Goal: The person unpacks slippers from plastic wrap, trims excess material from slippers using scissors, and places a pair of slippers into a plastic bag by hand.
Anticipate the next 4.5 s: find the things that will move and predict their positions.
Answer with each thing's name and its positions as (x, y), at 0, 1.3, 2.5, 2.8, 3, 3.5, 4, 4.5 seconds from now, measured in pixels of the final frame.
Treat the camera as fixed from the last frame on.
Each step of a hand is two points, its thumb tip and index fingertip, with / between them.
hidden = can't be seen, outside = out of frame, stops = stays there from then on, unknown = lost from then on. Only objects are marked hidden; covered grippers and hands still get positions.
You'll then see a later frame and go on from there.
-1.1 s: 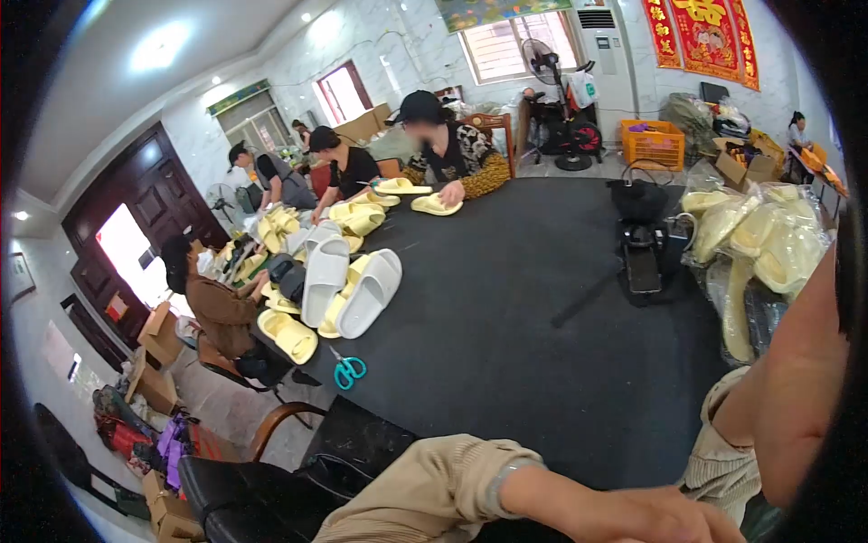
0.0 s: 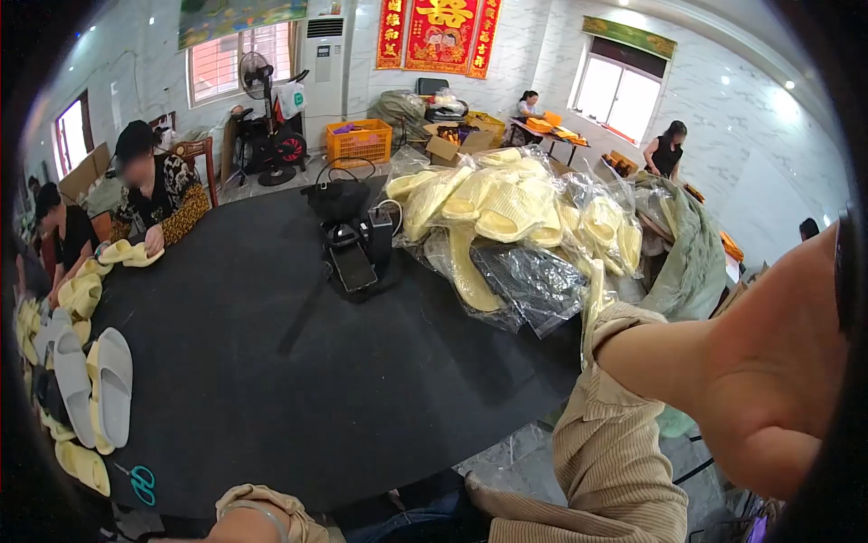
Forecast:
pair of yellow slippers in a clear plastic bag: (499, 201) (499, 201) (495, 199) (501, 191) (462, 187) (333, 401) (341, 400) (342, 401)

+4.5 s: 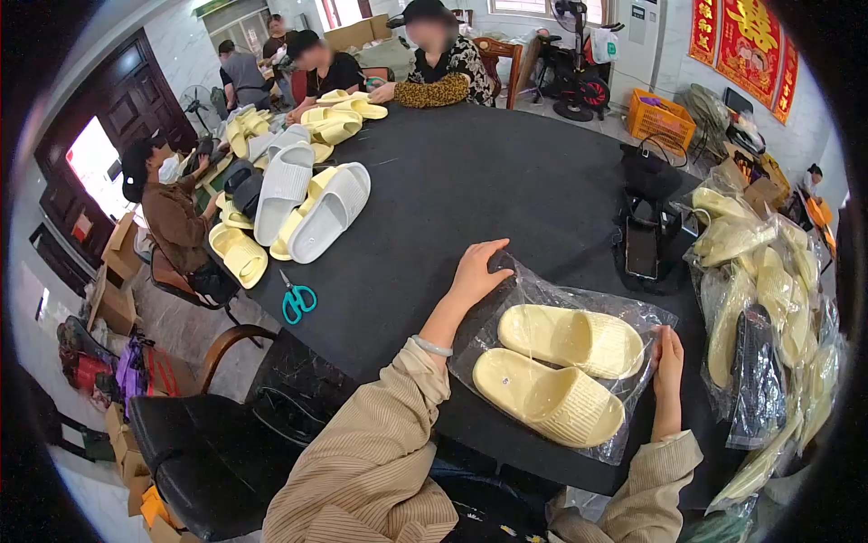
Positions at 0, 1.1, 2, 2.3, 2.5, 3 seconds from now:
left hand: (508, 265)/(506, 244) (512, 261)/(507, 257) (534, 289)/(535, 284) (544, 311)/(550, 295) (552, 330)/(562, 305) (547, 352)/(566, 326)

